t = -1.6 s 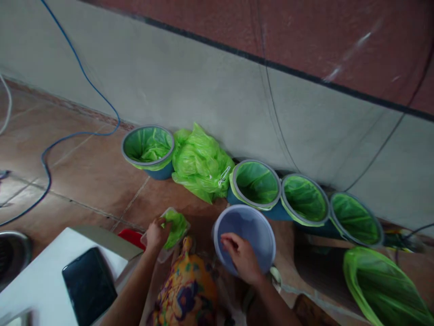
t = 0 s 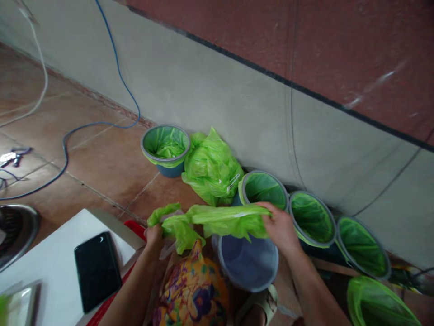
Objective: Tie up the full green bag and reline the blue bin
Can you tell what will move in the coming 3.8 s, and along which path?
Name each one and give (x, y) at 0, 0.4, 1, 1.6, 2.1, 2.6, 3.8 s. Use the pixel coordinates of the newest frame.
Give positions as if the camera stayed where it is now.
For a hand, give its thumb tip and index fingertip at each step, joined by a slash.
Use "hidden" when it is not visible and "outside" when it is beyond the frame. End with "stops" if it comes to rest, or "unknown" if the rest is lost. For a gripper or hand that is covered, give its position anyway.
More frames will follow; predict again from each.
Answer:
green plastic bin liner: (227, 221) (276, 222) (294, 258) hidden hidden hidden (323, 322)
small crumpled green plastic bag: (173, 224) (175, 207) (181, 235) hidden hidden hidden hidden
left hand: (162, 225)/(163, 222) (168, 222)/(171, 213) (243, 223)/(240, 238) outside outside outside/(284, 305) unknown
right hand: (265, 215)/(257, 205) (303, 226)/(303, 221) (323, 263)/(313, 243) unknown

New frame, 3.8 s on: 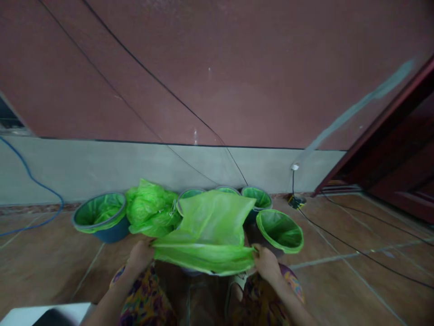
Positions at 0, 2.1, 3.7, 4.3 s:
green plastic bin liner: (207, 234) (174, 275) (196, 239) (203, 254)
right hand: (253, 245)/(248, 244) (216, 247)/(209, 253) (260, 215)/(256, 214) (255, 213)/(254, 215)

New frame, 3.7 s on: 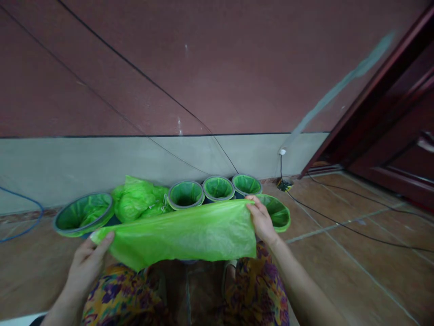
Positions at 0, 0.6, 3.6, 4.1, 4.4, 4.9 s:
green plastic bin liner: (183, 235) (193, 249) (177, 232) (179, 230) (191, 232) (194, 234)
left hand: (120, 233)/(115, 237) (140, 246)/(146, 242) (126, 236)/(127, 231) (160, 225)/(164, 222) (193, 233)/(191, 229) (192, 234)/(194, 233)

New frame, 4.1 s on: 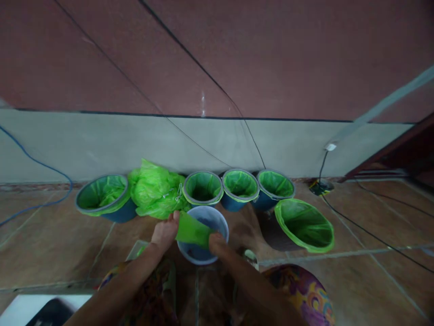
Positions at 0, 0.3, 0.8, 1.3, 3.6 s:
green plastic bin liner: (193, 231) (207, 234) (209, 235) (207, 237) (211, 243)
left hand: (173, 223)/(177, 220) (209, 235)/(206, 229) (208, 236)/(210, 235) (201, 215)/(197, 215) (194, 226)/(198, 224)
right hand: (204, 244)/(203, 242) (212, 237)/(212, 235) (212, 232)/(212, 232) (212, 249)/(212, 243) (214, 230)/(212, 231)

